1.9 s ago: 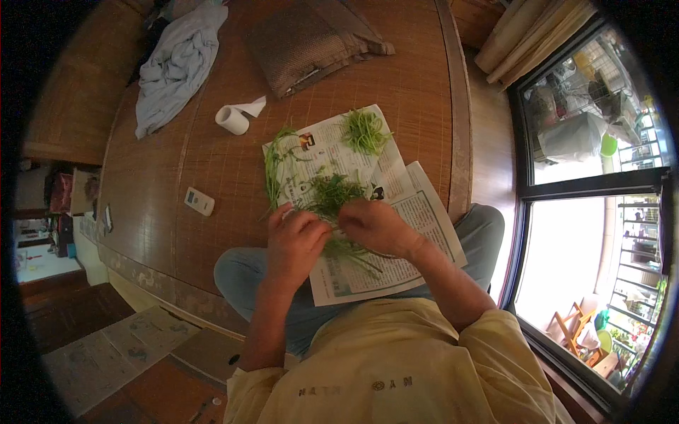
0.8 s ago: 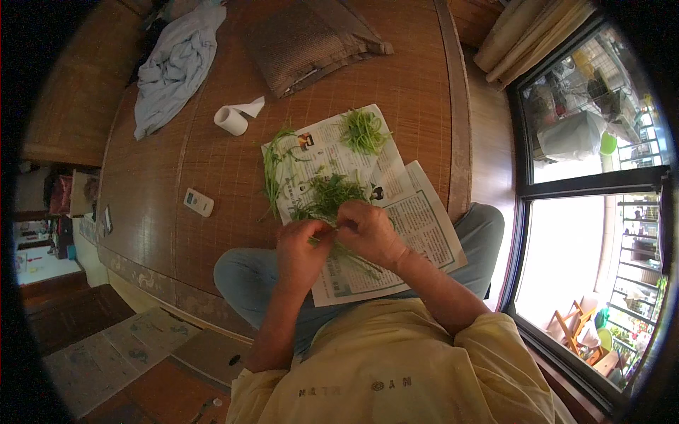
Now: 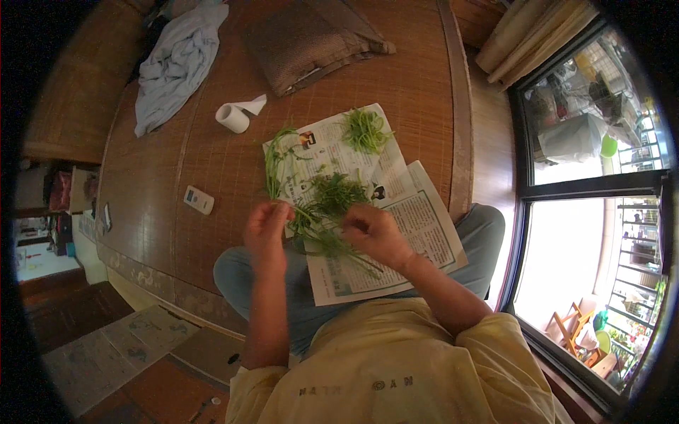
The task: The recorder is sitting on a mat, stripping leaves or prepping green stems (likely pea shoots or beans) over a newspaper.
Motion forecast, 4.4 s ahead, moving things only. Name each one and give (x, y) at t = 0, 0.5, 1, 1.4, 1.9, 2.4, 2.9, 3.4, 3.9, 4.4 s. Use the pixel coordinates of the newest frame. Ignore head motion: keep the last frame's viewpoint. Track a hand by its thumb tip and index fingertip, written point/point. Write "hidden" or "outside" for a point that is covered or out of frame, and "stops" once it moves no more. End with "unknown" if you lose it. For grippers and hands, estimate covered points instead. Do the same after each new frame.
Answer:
thin green leafy stem: (308, 215) (303, 215) (317, 217) (321, 217) (319, 220) (329, 219) (317, 224) (320, 214) (323, 215) (325, 219)
left hand: (286, 206)/(285, 204) (283, 209)/(279, 213) (302, 211)/(295, 215) (309, 213)/(301, 216) (305, 209)/(305, 210) (320, 219)/(319, 220) (305, 212)/(307, 214) (305, 209)/(305, 207) (310, 211)/(305, 210) (316, 220)/(318, 213)
right hand: (350, 231)/(348, 227) (355, 209)/(354, 206) (333, 222)/(333, 214) (336, 222)/(337, 216) (336, 230)/(333, 225) (343, 217)/(341, 213) (358, 199)/(354, 189) (338, 223)/(335, 218) (336, 226)/(335, 219) (334, 234)/(336, 224)

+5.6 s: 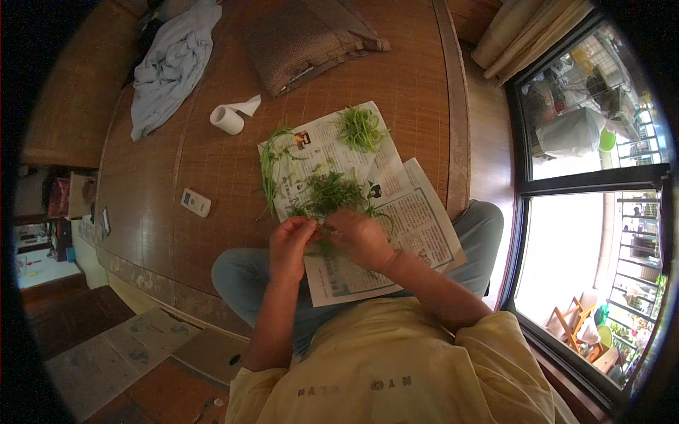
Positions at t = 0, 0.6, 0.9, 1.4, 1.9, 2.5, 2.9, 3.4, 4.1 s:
thin green leafy stem: (320, 226) (364, 135) hidden hidden hidden hidden hidden hidden hidden
left hand: (310, 221)/(311, 220) (306, 223)/(311, 218) (297, 222)/(302, 216) (301, 195)/(299, 191) (305, 206)/(301, 210) (305, 209)/(305, 206) (308, 204)/(307, 200) (303, 192)/(302, 190) (286, 181)/(290, 181)
right hand: (335, 234)/(332, 225) (368, 145)/(370, 143) (376, 146)/(376, 138) (379, 191)/(377, 187) stops

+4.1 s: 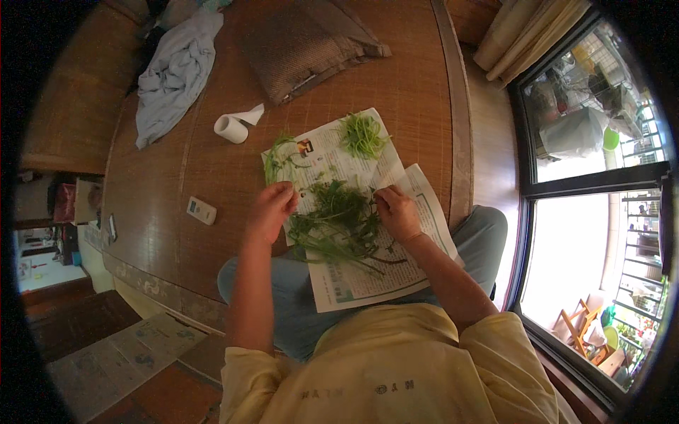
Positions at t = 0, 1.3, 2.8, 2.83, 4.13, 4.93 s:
thin green leafy stem: hidden hidden (329, 235) (329, 235) (337, 238) (318, 225)
left hand: (289, 189)/(293, 189) (293, 180)/(288, 184) (318, 244)/(316, 240) (317, 244)/(315, 240) (329, 249)/(328, 244) (305, 228)/(305, 223)
right hand: (379, 200)/(377, 194) (380, 202)/(378, 196) (350, 242)/(348, 238) (350, 243)/(347, 239) (347, 236)/(348, 237) (345, 237)/(345, 237)

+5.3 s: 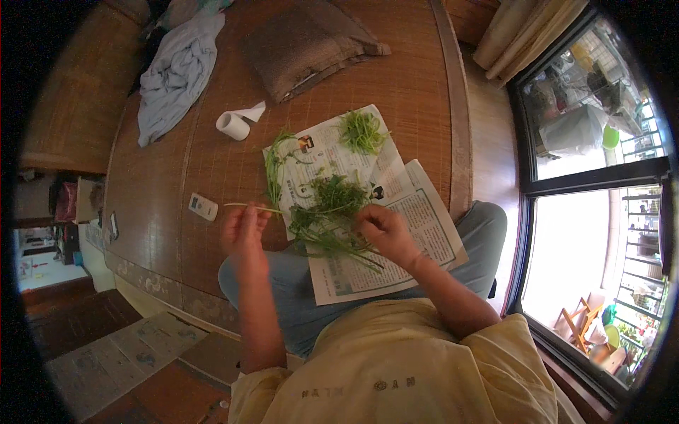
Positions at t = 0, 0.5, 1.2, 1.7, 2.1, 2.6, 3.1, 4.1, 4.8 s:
thin green leafy stem: (267, 210) (309, 219) (317, 222) (322, 226) (327, 225) (336, 235) (323, 243) (291, 235) (319, 229)
left hand: (249, 208)/(252, 205) (307, 222)/(310, 220) (305, 218)/(307, 217) (307, 219)/(309, 217) (317, 219)/(322, 216) (327, 229)/(330, 229) (318, 241)/(325, 239) (279, 233)/(278, 234) (301, 224)/(301, 225)
right hand: (361, 224)/(360, 225) (350, 195)/(348, 190) (338, 232)/(336, 232) (342, 235)/(340, 232) (338, 245)/(339, 239) (350, 227)/(350, 220) (371, 201)/(371, 196) (364, 191)/(362, 186) (339, 235)/(336, 229)

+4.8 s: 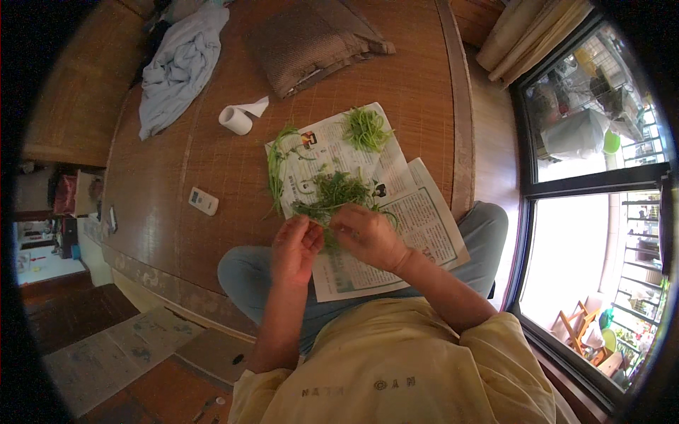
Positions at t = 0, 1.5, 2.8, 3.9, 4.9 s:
thin green leafy stem: (321, 225) (332, 227) (319, 231) (328, 226) (297, 225)
left hand: (303, 220)/(303, 221) (323, 231)/(324, 228) (314, 233)/(317, 232) (317, 234)/(315, 229) (275, 218)/(278, 215)
right hand: (341, 232)/(339, 225) (343, 230)/(344, 223) (347, 196)/(345, 190) (349, 224)/(347, 220) (358, 217)/(361, 217)

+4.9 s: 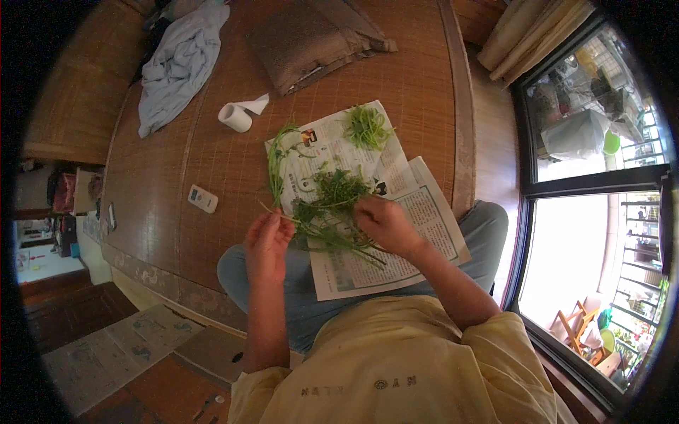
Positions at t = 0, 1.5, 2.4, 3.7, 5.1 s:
thin green leafy stem: (297, 223) (371, 134) hidden hidden hidden
left hand: (275, 216)/(278, 213) (304, 227)/(310, 223) (299, 189)/(301, 187) (319, 235)/(317, 230) (336, 228)/(328, 224)
right hand: (359, 215)/(361, 216) (374, 142)/(377, 140) (380, 193)/(379, 189) (335, 233)/(335, 228) (338, 221)/(344, 226)

